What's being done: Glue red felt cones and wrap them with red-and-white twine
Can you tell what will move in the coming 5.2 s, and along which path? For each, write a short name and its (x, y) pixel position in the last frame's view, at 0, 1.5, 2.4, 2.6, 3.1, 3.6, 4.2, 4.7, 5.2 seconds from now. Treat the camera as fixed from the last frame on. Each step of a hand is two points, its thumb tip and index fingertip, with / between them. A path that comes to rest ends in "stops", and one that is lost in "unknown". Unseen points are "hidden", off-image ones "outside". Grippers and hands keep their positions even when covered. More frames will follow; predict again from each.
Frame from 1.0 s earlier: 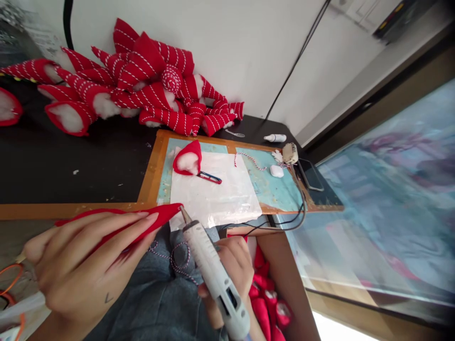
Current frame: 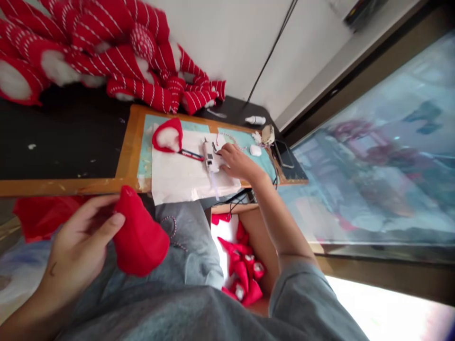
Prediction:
red felt cone: hidden (191, 244) (191, 245) (191, 243) (191, 239) (191, 231) (194, 242) (189, 254) (186, 249)
red-and-white twine: (173, 232) (188, 217) (193, 214) (191, 213) (188, 214) stops
right hand: (223, 164)/(217, 156) (199, 228)/(192, 223) (190, 230)/(187, 223) (190, 229)/(186, 222) (185, 231)/(183, 222) (179, 234)/(187, 217) (197, 222)/(198, 209) (192, 226)/(193, 223) (192, 223)/(189, 223)

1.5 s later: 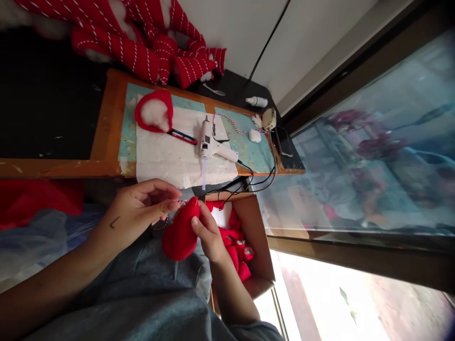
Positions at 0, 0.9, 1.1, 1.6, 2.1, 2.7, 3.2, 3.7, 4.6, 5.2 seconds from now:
red felt cone: (181, 233) (181, 234) (181, 232) (181, 228) (182, 219) (185, 230) (179, 243) (175, 238) (172, 235) (173, 229)
red-and-white twine: (178, 205) (184, 201) (181, 200) (177, 201) (173, 203) (176, 201) (179, 203) (176, 202) (168, 202) (170, 197)
left hand: (181, 201)/(177, 199) (187, 206)/(175, 200) (184, 199)/(174, 197) (182, 199)/(174, 194) (173, 198)/(176, 194) (171, 205)/(163, 208) (172, 203)/(167, 207) (170, 199)/(167, 201) (179, 204)/(179, 194) (175, 205)/(174, 196)
right hand: (189, 217)/(183, 210) (180, 218)/(176, 211) (179, 217)/(176, 209) (174, 219)/(172, 210) (168, 222)/(177, 203) (189, 209)/(190, 196) (182, 214)/(184, 210) (183, 211)/(179, 210) (179, 209)/(169, 201) (177, 210)/(176, 203)

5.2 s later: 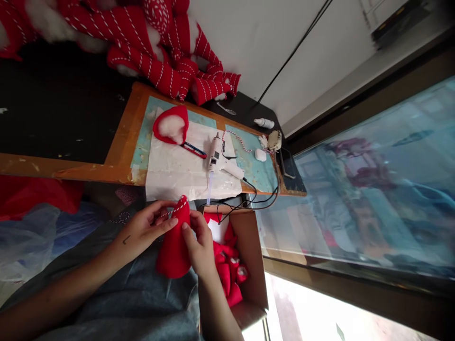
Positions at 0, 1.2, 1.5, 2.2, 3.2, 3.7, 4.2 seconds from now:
red felt cone: (175, 242) (171, 245) (168, 237) (164, 240) (171, 225) (170, 232) (163, 233)
red-and-white twine: (176, 208) (173, 213) (168, 211) (168, 212) (167, 208) (163, 212) (165, 211)
left hand: (180, 218)/(179, 207) (174, 215)/(178, 211) (173, 215)/(175, 209) (171, 216)/(172, 213) (164, 209)/(162, 203) (160, 213)/(153, 210) (167, 212)/(171, 205)
right hand: (181, 223)/(180, 215) (175, 226)/(168, 225) (161, 234)/(172, 218) (165, 235)/(165, 215) (167, 225)/(172, 215) (170, 228)/(170, 219) (159, 233)/(168, 218)

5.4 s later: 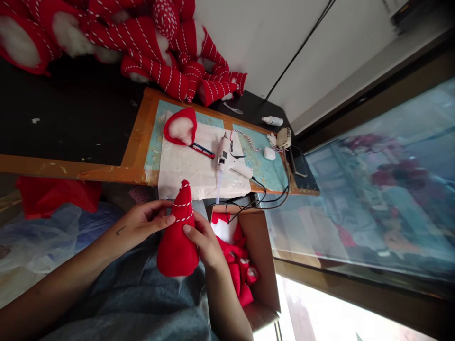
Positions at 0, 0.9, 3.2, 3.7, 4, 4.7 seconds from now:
red felt cone: (178, 237) (175, 228) (187, 247) (185, 220) (184, 212) (177, 223)
red-and-white twine: (181, 217) (180, 213) (181, 249) (180, 216) (178, 212) (177, 210)
left hand: (179, 214)/(183, 208) (180, 214)/(181, 210) (142, 235)/(146, 222) (175, 218)/(167, 218) (165, 214)/(155, 222) (175, 211)/(176, 205)
right hand: (181, 225)/(175, 214) (180, 227)/(188, 203) (195, 232)/(177, 228) (192, 221)/(188, 215) (188, 217)/(189, 209) (194, 213)/(178, 210)

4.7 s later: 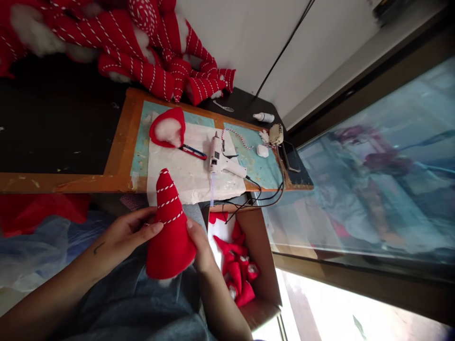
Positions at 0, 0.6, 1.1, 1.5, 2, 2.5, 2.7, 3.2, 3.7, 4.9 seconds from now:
red felt cone: (169, 232) (169, 234) (162, 222) (162, 229) (158, 229) (161, 224) (166, 226) (162, 222) (167, 216) (172, 228)
red-and-white twine: (169, 218) (170, 221) (162, 218) (159, 222) (157, 229) (160, 228) (165, 229) (160, 225) (161, 224) (169, 228)
left hand: (166, 219)/(168, 212) (167, 221)/(170, 213) (158, 221)/(158, 211) (153, 230)/(158, 224) (148, 235)/(152, 224) (158, 232)/(151, 231) (154, 235)/(154, 228) (153, 230)/(155, 226) (143, 234)/(137, 234) (162, 239)/(156, 237)
right hand: (187, 220)/(170, 217) (178, 231)/(180, 214) (161, 239)/(178, 212) (179, 227)/(173, 216) (166, 240)/(163, 227) (154, 245)/(170, 221) (168, 238)/(173, 222) (179, 226)/(172, 217) (162, 234)/(171, 217) (163, 252)/(165, 226)

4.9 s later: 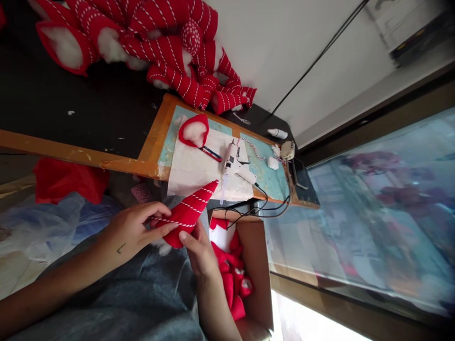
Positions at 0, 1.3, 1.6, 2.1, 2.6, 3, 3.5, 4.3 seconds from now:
red felt cone: (185, 215) (180, 226) (182, 231) (185, 222) (182, 224) (182, 226) (182, 227) (181, 223)
red-and-white twine: (181, 215) hidden (169, 231) (176, 225) stops
right hand: (176, 232)/(178, 213) (168, 237)/(180, 211) (168, 245)/(180, 216) (185, 232)/(188, 210) (178, 226)/(185, 211) (194, 216)/(186, 210) (198, 211)/(184, 214) (204, 215)/(185, 209)

